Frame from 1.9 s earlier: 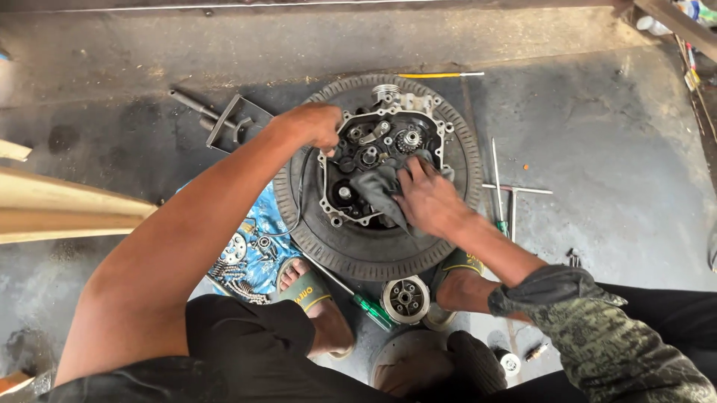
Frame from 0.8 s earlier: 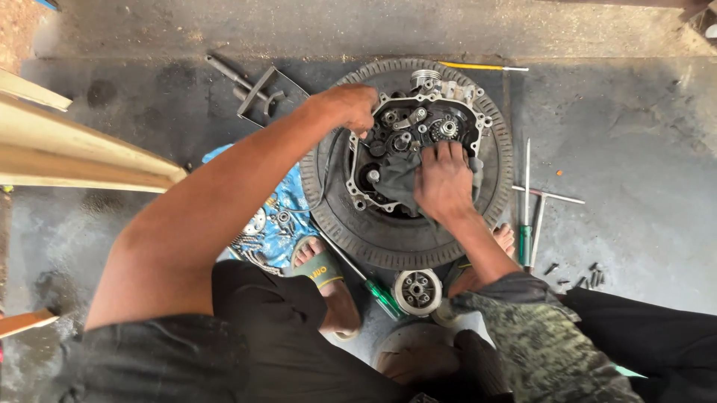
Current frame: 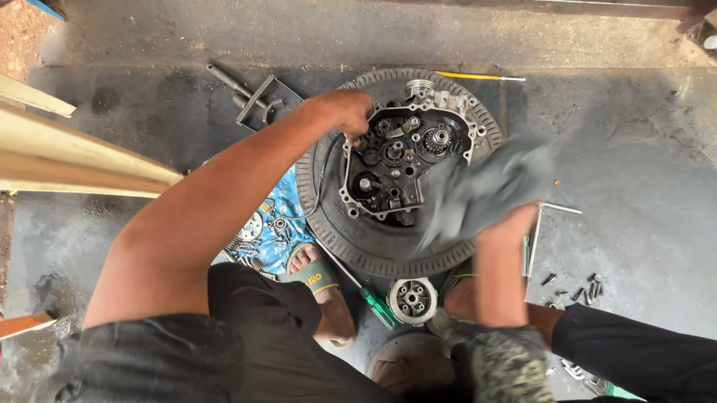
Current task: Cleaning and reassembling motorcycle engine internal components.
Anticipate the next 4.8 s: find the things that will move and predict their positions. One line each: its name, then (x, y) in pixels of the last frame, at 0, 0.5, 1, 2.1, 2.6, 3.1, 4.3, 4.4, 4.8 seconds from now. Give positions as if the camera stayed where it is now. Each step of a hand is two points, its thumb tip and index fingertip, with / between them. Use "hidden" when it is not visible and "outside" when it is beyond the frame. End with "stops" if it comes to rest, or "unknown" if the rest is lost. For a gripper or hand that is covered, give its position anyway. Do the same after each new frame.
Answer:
grey cleaning rag: (484, 193) (458, 162) (554, 101) (531, 138) (532, 142) (530, 147) (534, 133) (534, 132) (508, 87)
left hand: (357, 144)/(356, 128) (360, 144)/(356, 130) (363, 146)/(367, 131) (367, 128)/(369, 109) (368, 127)/(369, 108) (366, 120)/(368, 104) (364, 125)/(367, 109) (364, 125)/(367, 110) (357, 117)/(361, 112)
right hand: (516, 166)/(508, 158) (449, 184)/(451, 177) (561, 51)/(565, 57) (524, 123)/(522, 118) (525, 127)/(523, 124) (525, 130)/(522, 128) unknown

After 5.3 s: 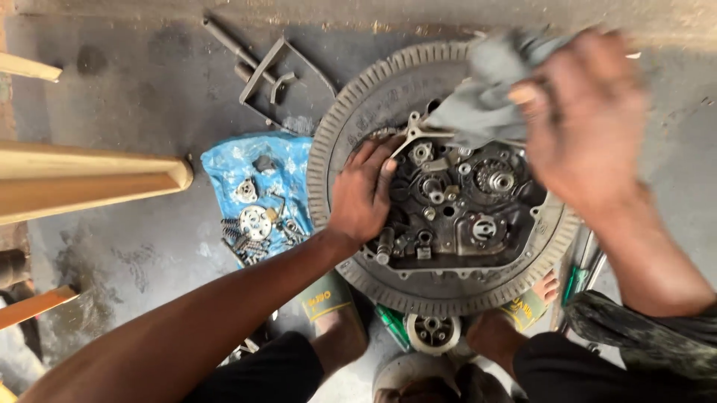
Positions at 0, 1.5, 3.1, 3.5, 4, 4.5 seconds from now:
grey cleaning rag: (493, 90) (430, 221) (466, 147) (529, 191) (627, 258) (627, 258)
left hand: (393, 157)/(400, 135) (388, 162)/(398, 138) (297, 195)/(290, 178) (290, 310)/(280, 293) (346, 316)/(334, 312) (235, 299)/(234, 310)
right hand: (520, 95)/(553, 100) (467, 223)/(486, 214) (531, 283)/(536, 284) (520, 332)/(525, 337) (545, 288)/(548, 287) (597, 157)/(595, 123)

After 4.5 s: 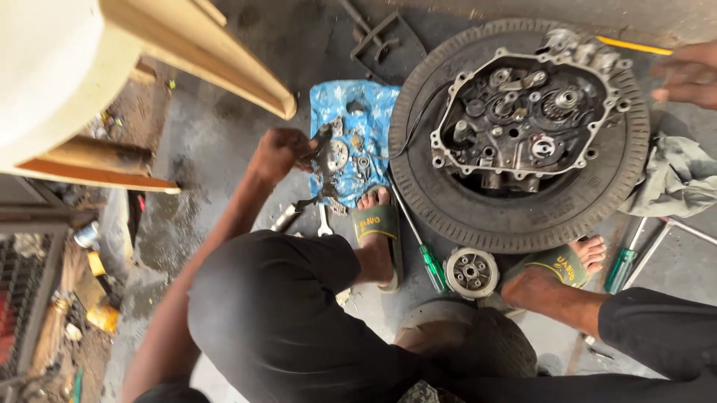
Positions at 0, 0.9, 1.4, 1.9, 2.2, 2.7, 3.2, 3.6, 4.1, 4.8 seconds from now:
metal gear shift shaft with lever arm: (320, 168) (552, 28) (549, 45) (510, 40) (508, 38) (510, 32) (514, 30) (516, 30) (493, 11) (491, 26)
left hand: (317, 142)/(312, 155) (534, 48)/(522, 41) (519, 15)/(491, 12) (486, 73)/(484, 55) (484, 67)/(483, 31) (474, 58)/(476, 7) (476, 51)/(482, 4) (475, 37)/outside (463, 56)/outside (471, 66)/(490, 15)
right hand: (646, 93)/(648, 68) (541, 103)/(519, 79) (602, 70)/(578, 81) (565, 96)/(544, 104) (576, 91)/(555, 97) (564, 112)/(558, 112) (562, 114)/(542, 103) (564, 104)/(540, 93) (545, 105)/(540, 118) (540, 121)/(535, 122)

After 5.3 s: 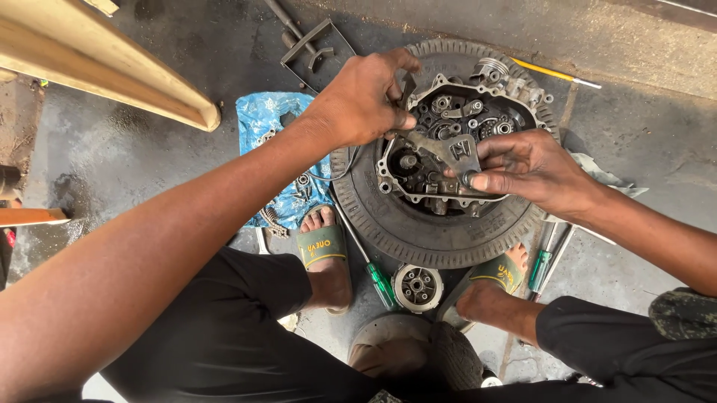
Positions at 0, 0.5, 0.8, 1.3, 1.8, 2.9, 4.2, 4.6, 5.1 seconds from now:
metal gear shift shaft with lever arm: (445, 150) (437, 161) (443, 168) (443, 162) (436, 161) (437, 165) stops
left hand: (408, 122)/(413, 64) (404, 122)/(404, 78) (412, 129)/(409, 112) (408, 134)/(412, 107) (403, 145)/(411, 107) (415, 148)/(435, 117) (411, 137)/(435, 128) (414, 136)/(440, 123) (408, 144)/(420, 124)
right hand: (474, 188)/(467, 173) (456, 205)/(460, 188) (463, 207)/(447, 167) (458, 199)/(437, 169) (451, 195)/(438, 155) (437, 200)/(469, 114) (438, 207)/(457, 124) (435, 208)/(461, 129) (435, 209)/(460, 135)

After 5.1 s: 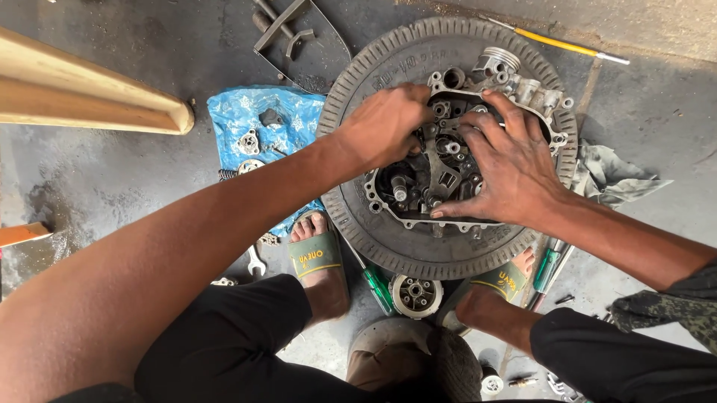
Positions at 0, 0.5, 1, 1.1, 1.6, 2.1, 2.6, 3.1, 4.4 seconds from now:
left hand: (410, 147)/(424, 124) (421, 160)/(426, 123) (419, 159)/(418, 130) (418, 158)/(415, 131) (421, 156)/(417, 127) (417, 155)/(402, 133) (415, 161)/(399, 133) stops
right hand: (441, 221)/(470, 133) (437, 219)/(466, 123) (440, 221)/(462, 123) (439, 221)/(458, 123) (435, 218)/(455, 124) (475, 147)/(486, 81) (464, 133)/(462, 79) (466, 121)/(461, 79) (495, 90)/(469, 79)

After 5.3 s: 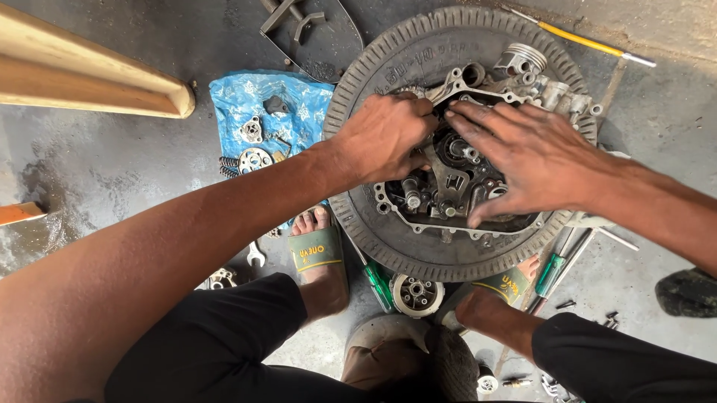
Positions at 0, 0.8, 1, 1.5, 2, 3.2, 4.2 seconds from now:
metal gear shift shaft with lever arm: (450, 180) (446, 178) (444, 176) (440, 174) (442, 171) (439, 175) (436, 174)
left hand: (422, 168)/(419, 131) (422, 160)/(413, 130) (420, 162)/(416, 124) (420, 162)/(419, 122) (426, 145)/(436, 125) (410, 149)/(409, 147) (412, 143)/(416, 139)
right hand: (479, 215)/(456, 121) (457, 211)/(453, 124) (459, 209)/(449, 129) (454, 207)/(453, 129) (454, 204)/(464, 140) (473, 163)/(470, 121) (463, 163)/(465, 131)

